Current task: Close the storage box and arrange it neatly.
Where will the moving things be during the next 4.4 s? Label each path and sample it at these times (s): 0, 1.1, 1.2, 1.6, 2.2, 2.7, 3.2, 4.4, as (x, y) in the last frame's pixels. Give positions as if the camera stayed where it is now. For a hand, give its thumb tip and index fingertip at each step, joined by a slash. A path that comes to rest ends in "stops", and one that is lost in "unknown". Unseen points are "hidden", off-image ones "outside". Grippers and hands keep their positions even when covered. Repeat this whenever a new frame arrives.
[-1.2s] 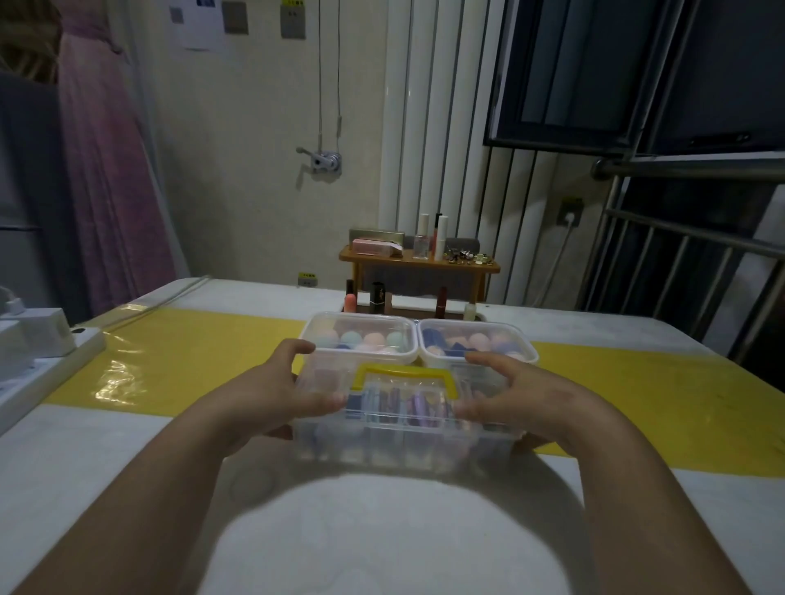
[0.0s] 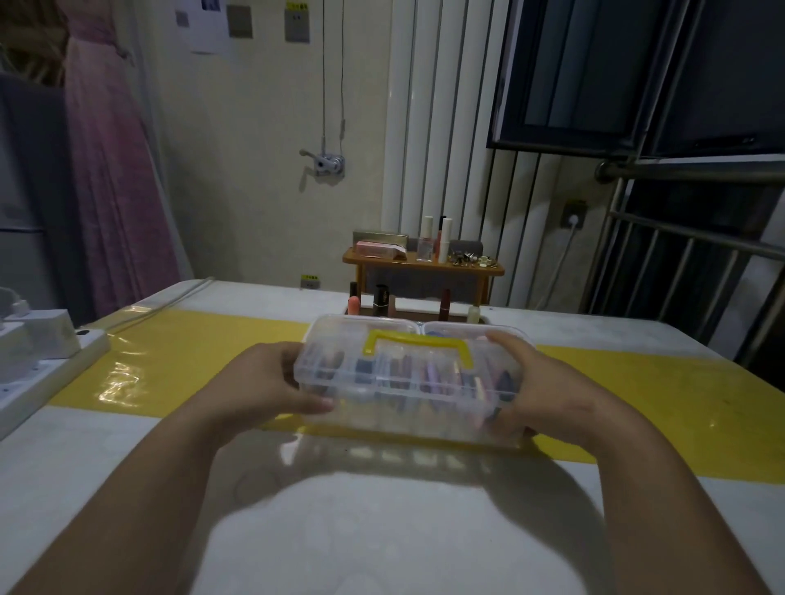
clear storage box with yellow handle: (407, 383) (427, 326) (427, 326) (427, 323) (427, 323) (427, 323) (424, 321) (442, 322)
white-rimmed tub of blue, pink and green makeup sponges: (472, 334) (472, 334) (472, 334) (472, 334) (474, 375) (471, 377) (463, 378) (493, 378)
left hand: (327, 414)/(338, 372) (376, 383)/(328, 306) (375, 382)/(327, 306) (359, 372)/(326, 314) (348, 370)/(337, 332) (341, 367)/(334, 332) (346, 333)/(339, 313) (377, 374)/(358, 333)
right hand: (487, 431)/(480, 329) (496, 350)/(533, 302) (493, 352)/(535, 303) (484, 381)/(514, 338) (475, 389)/(505, 351) (471, 392)/(502, 352) (489, 346)/(500, 334) (499, 388)/(517, 357)

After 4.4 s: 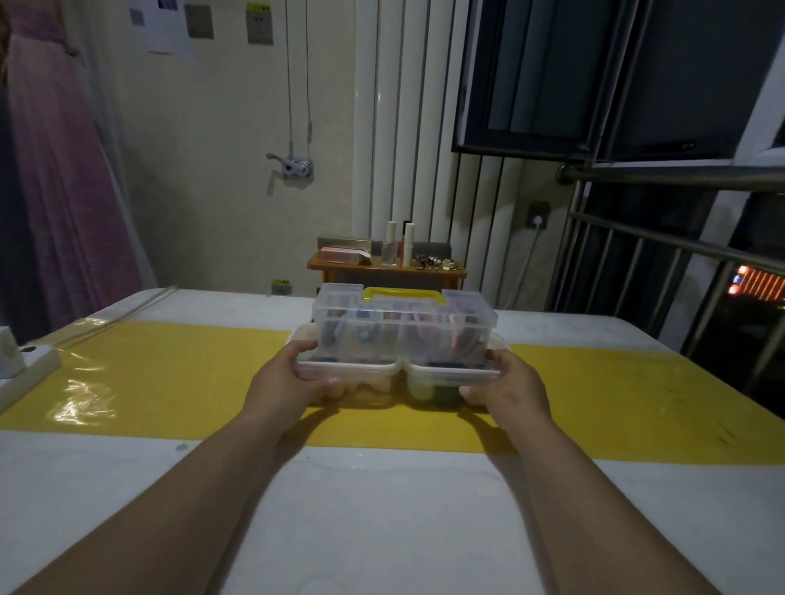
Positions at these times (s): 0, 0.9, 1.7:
clear storage box with yellow handle: (404, 326) (515, 334) (542, 334)
white-rimmed tub of pastel makeup sponges: (350, 377) (466, 378) (493, 378)
white-rimmed tub of blue, pink and green makeup sponges: (453, 379) (567, 388) (596, 389)
left hand: (340, 380)/(321, 339) (455, 382)/(435, 345) (492, 387)/(459, 342)
right hand: (459, 388)/(477, 357) (572, 400)/(580, 367) (604, 403)/(617, 363)

